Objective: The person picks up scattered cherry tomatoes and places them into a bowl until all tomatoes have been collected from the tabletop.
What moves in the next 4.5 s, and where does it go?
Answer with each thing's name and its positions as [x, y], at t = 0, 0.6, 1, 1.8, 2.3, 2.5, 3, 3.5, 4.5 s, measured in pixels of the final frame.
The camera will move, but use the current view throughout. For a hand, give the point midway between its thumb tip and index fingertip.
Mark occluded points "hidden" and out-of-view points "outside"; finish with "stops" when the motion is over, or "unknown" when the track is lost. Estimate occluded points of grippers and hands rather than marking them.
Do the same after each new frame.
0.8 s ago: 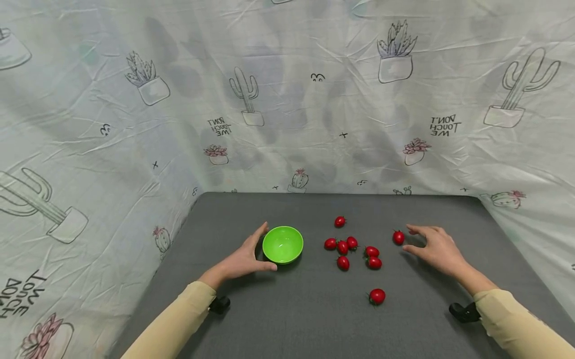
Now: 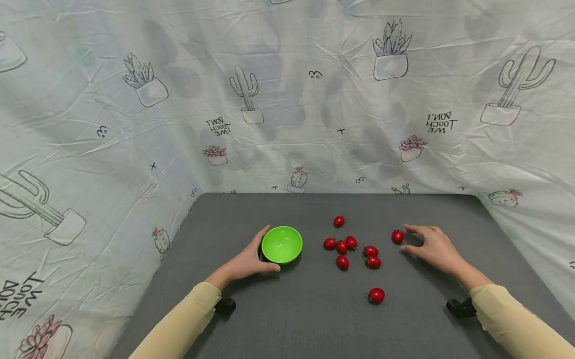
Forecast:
red cherry tomato: [397, 236] [397, 236] [397, 236] [397, 236] [391, 228] [379, 226] [349, 221] [323, 220] [295, 231]
right hand: [402, 238] [398, 237] [396, 237] [396, 237] [390, 230] [378, 229] [347, 224] [322, 223] [292, 234]

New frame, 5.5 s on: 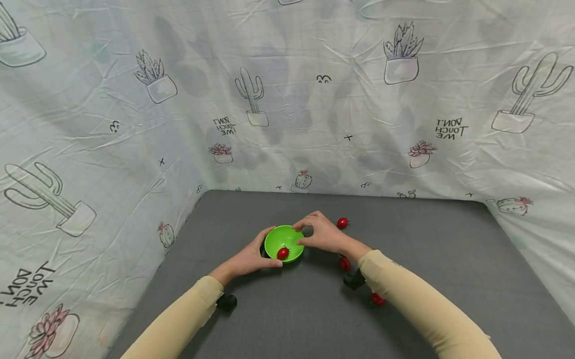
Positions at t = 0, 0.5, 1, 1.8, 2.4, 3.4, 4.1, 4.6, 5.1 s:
right hand: [292, 238] [299, 234] [320, 230] [352, 241] [367, 262] [374, 298] stops

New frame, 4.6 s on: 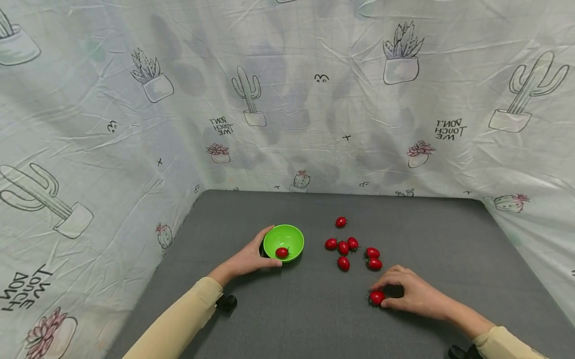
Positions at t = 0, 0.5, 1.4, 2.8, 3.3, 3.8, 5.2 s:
red cherry tomato: [377, 297] [378, 298] [371, 286] [324, 227] [305, 226] [295, 229] [284, 241]
right hand: [374, 299] [375, 300] [369, 288] [321, 230] [302, 229] [291, 231] [287, 236]

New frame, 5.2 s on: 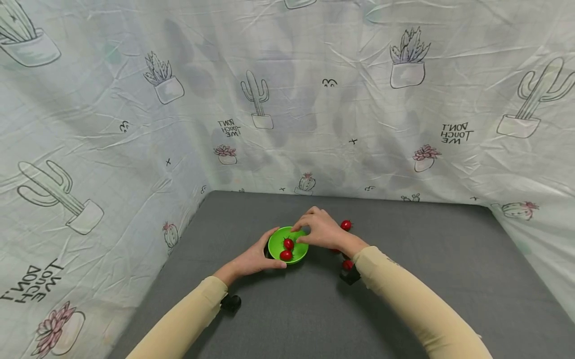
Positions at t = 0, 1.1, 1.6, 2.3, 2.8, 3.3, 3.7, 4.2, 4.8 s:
right hand: [292, 239] [311, 232] [332, 230] [359, 236] [369, 243] [377, 250] [378, 254] stops

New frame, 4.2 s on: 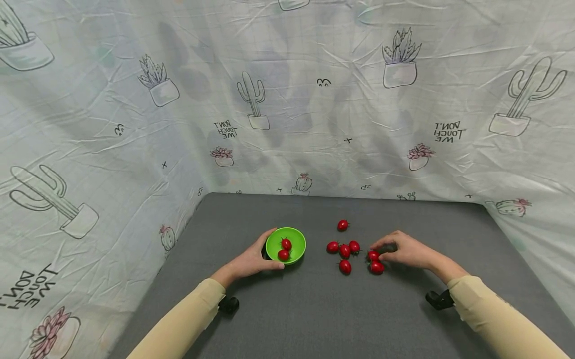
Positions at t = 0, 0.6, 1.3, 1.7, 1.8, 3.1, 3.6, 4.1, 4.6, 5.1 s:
red cherry tomato: [374, 256] [373, 256] [373, 255] [373, 255] [373, 255] [371, 242] [360, 235] [341, 230] [329, 228] [314, 227]
right hand: [374, 255] [372, 256] [372, 256] [372, 256] [372, 255] [371, 243] [359, 236] [339, 230] [327, 228] [312, 228]

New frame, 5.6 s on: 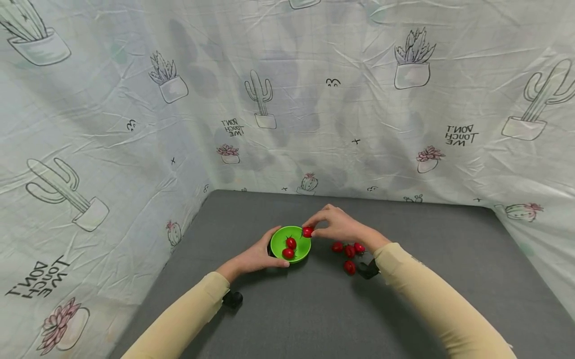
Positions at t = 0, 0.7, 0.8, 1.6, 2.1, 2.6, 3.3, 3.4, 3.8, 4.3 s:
red cherry tomato: [307, 231] [300, 239] [300, 239] [298, 247] stops
right hand: [305, 233] [297, 239] [297, 240] [306, 236] [324, 233] [346, 234] [370, 245] [373, 246] [379, 254] [379, 260]

